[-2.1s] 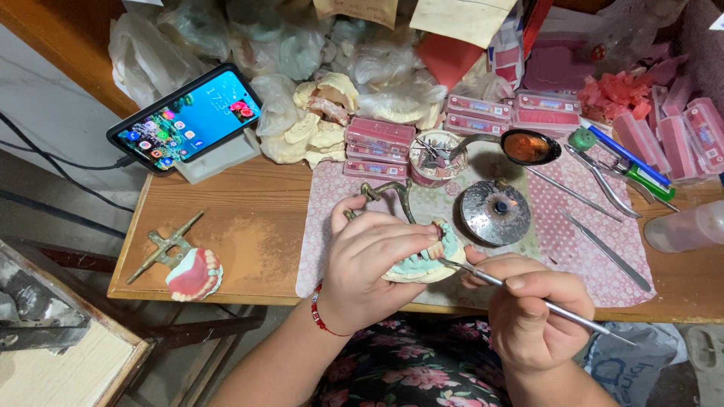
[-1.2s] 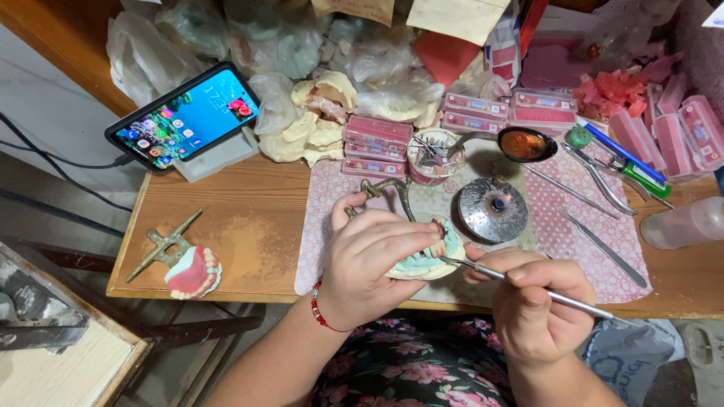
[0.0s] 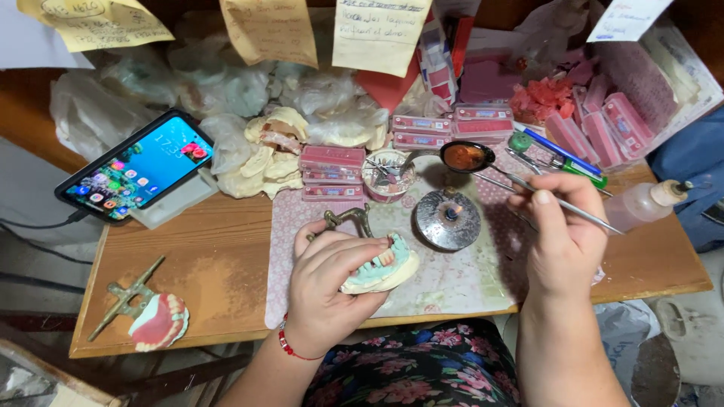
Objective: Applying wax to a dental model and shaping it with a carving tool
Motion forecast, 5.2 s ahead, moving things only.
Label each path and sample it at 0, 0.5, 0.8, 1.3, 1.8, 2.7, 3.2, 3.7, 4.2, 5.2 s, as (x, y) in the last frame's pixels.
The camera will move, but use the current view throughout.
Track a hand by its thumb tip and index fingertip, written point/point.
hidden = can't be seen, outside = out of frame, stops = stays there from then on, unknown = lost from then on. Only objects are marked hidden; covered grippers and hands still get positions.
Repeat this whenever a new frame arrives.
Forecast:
teal and cream dental model on brass articulator: (382, 266) (384, 266) (385, 267) (384, 269) (385, 271) (385, 272) (386, 284) (397, 290) (393, 288) (391, 276)
slim metal wax carving tool: (550, 196) (491, 293) (482, 294) (483, 290) (484, 293) (540, 200) (456, 280) (460, 290) (455, 302) (538, 234)
left hand: (389, 273)/(384, 252) (389, 269)/(387, 253) (394, 274)/(391, 255) (389, 275)/(390, 253) (391, 273)/(391, 256) (395, 280)/(389, 260) (399, 311)/(387, 272) (411, 296)/(402, 260) (415, 307)/(405, 259) (382, 277)/(395, 249)
right hand: (539, 190)/(541, 184) (487, 294)/(468, 286) (469, 295)/(454, 285) (473, 291)/(457, 282) (473, 294)/(457, 285) (521, 190)/(521, 184) (422, 306)/(432, 270) (425, 304)/(453, 294) (421, 309)/(437, 291) (552, 223)/(529, 228)

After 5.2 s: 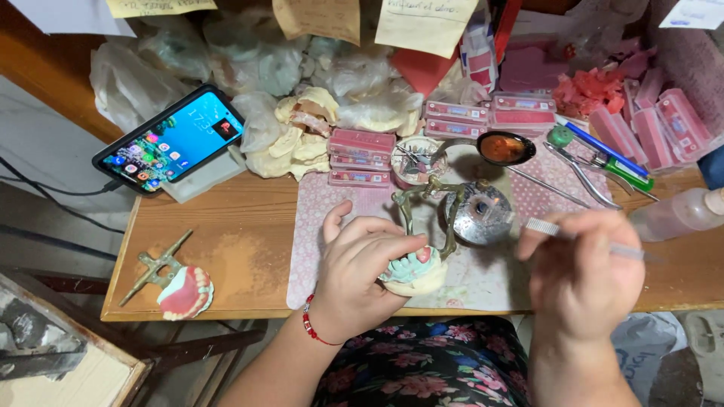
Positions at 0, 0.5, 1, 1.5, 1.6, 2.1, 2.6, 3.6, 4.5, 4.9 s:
teal and cream dental model on brass articulator: (415, 269) (411, 270) (410, 269) (407, 267) (408, 268) (407, 274) (410, 277) (416, 284) (430, 270) (430, 263)
slim metal wax carving tool: (579, 237) (505, 317) (508, 320) (587, 173) (588, 174) (525, 247) (529, 249) (533, 247) (602, 184) (545, 310)
left hand: (406, 270)/(423, 242) (409, 265)/(423, 244) (415, 265)/(424, 242) (403, 276)/(421, 242) (402, 279)/(421, 242) (405, 290)/(427, 249) (406, 289)/(431, 254) (416, 286)/(437, 265) (415, 264)/(431, 253) (425, 261)/(432, 247)
right hand: (598, 228)/(569, 231) (497, 319)/(479, 300) (499, 320)/(483, 308) (585, 162)/(572, 166) (586, 163)/(574, 165) (533, 240)/(514, 243) (526, 248)/(511, 241) (520, 251)/(510, 242) (617, 176)/(592, 172) (544, 322)/(518, 295)

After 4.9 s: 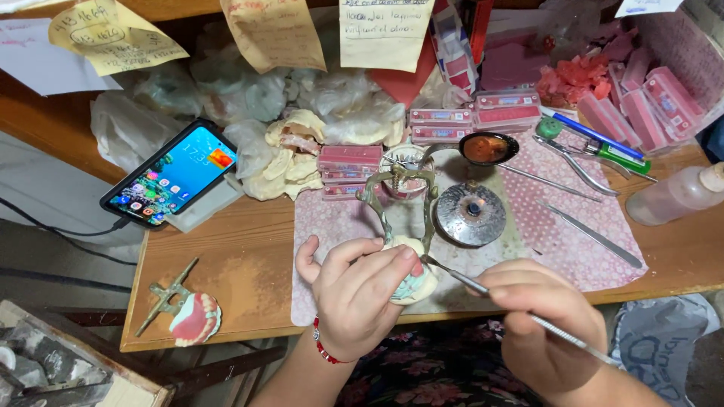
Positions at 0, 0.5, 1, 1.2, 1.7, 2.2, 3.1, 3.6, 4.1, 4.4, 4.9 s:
slim metal wax carving tool: (523, 311) (471, 338) (471, 335) (476, 336) (520, 324) (563, 183) (486, 328) (482, 313) (487, 318) (566, 193) (534, 251)
left hand: (406, 271)/(412, 256) (402, 269)/(413, 257) (398, 271)/(412, 255) (396, 274)/(413, 256) (407, 266)/(410, 255) (397, 265)/(403, 248) (398, 262)/(406, 249) (395, 267)/(403, 246) (393, 264)/(400, 243) (404, 268)/(402, 245) (409, 274)/(410, 255)
right hand: (520, 324)/(498, 297) (465, 364)/(459, 331) (457, 349)/(450, 322) (464, 346)/(453, 320) (503, 335)/(493, 309) (565, 172)/(555, 172) (480, 347)/(472, 315) (475, 337)/(458, 297) (485, 341)/(464, 306) (570, 190)/(562, 180) (518, 254)/(501, 246)

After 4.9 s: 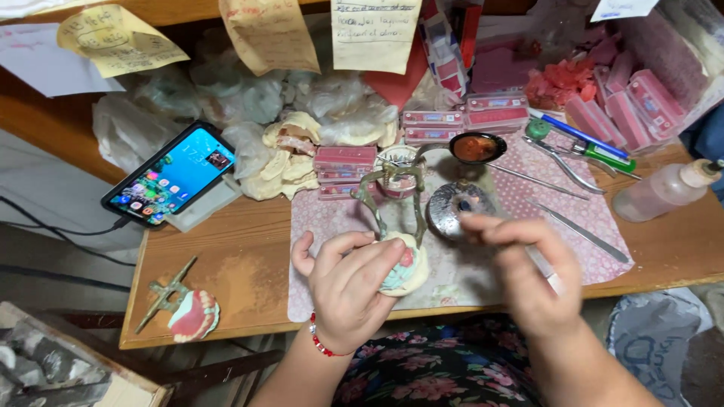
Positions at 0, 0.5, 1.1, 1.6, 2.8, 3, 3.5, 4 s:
teal and cream dental model on brass articulator: (404, 266) (408, 271) (388, 279) (376, 280) (366, 280) (365, 267) (376, 238) (379, 241)
slim metal wax carving tool: (520, 243) (465, 264) (466, 270) (454, 268) (486, 265) (536, 229) (555, 164) (524, 212)
left hand: (402, 267)/(402, 248) (388, 282)/(407, 255) (402, 328)/(348, 240) (392, 309)/(331, 254) (376, 299)/(333, 261) (372, 302)/(318, 246) (390, 270)/(342, 205) (375, 260)/(350, 211)
right hand: (506, 247)/(490, 239) (413, 309)/(456, 289) (424, 316)/(462, 289) (425, 299)/(450, 289) (474, 275)/(462, 249) (535, 232)/(535, 202) (555, 156)/(542, 155) (538, 207)/(519, 205)

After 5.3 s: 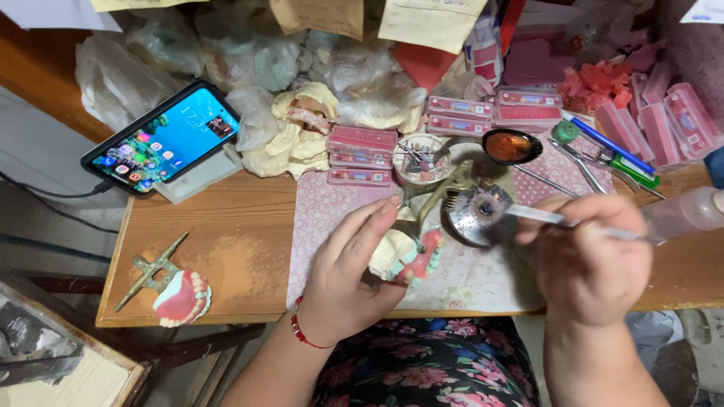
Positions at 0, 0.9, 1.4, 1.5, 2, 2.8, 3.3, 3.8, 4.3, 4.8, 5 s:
teal and cream dental model on brass articulator: (406, 249) (411, 246) (417, 247) (418, 247) (418, 246) (406, 240) (414, 241) (401, 243) (396, 229) (408, 236) (412, 237)
slim metal wax carving tool: (571, 224) (528, 219) (517, 274) (505, 282) (498, 295) (589, 196) (494, 289) (570, 267) (583, 174) (531, 240) (515, 258)
left hand: (402, 260)/(391, 209) (407, 269)/(407, 216) (421, 265)/(415, 227) (419, 264)/(415, 228) (422, 267)/(406, 235) (401, 272)/(390, 244) (410, 259)/(399, 239) (411, 261)/(372, 207) (396, 270)/(377, 199) (412, 283)/(375, 198) (415, 282)/(386, 198)
right hand: (582, 226)/(565, 220) (537, 215)/(516, 214) (500, 275)/(486, 261) (494, 287)/(479, 273) (487, 306)/(473, 289) (603, 192)/(580, 187) (485, 294)/(473, 278) (547, 265)/(535, 250) (592, 166)/(575, 162) (539, 240)/(514, 236) (512, 260)/(490, 254)

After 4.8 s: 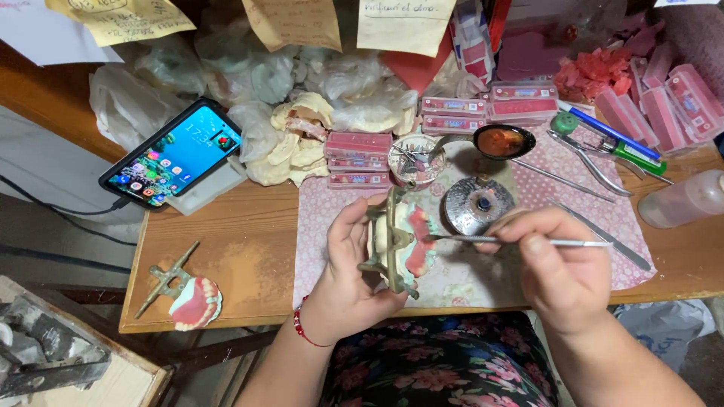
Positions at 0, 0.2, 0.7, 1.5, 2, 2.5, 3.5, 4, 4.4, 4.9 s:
slim metal wax carving tool: (520, 240) (504, 259) (496, 277) (582, 175) (580, 181) (499, 257) (574, 168) (493, 252) (493, 272) (575, 206)
left hand: (406, 287)/(365, 205) (408, 286)/(374, 205) (408, 285)/(374, 206) (420, 289)/(364, 217) (419, 273)/(372, 231) (423, 270)/(379, 237) (403, 259)/(382, 247) (383, 260)/(382, 253) (403, 258)/(385, 258) (392, 258)/(381, 248)
right hand: (528, 240)/(505, 236) (500, 261)/(479, 255) (488, 285)/(474, 271) (585, 169)/(572, 165) (593, 176)/(572, 174) (499, 263)/(480, 251) (591, 161)/(571, 159) (493, 259)/(475, 248) (487, 279)/(473, 264) (570, 192)/(556, 191)

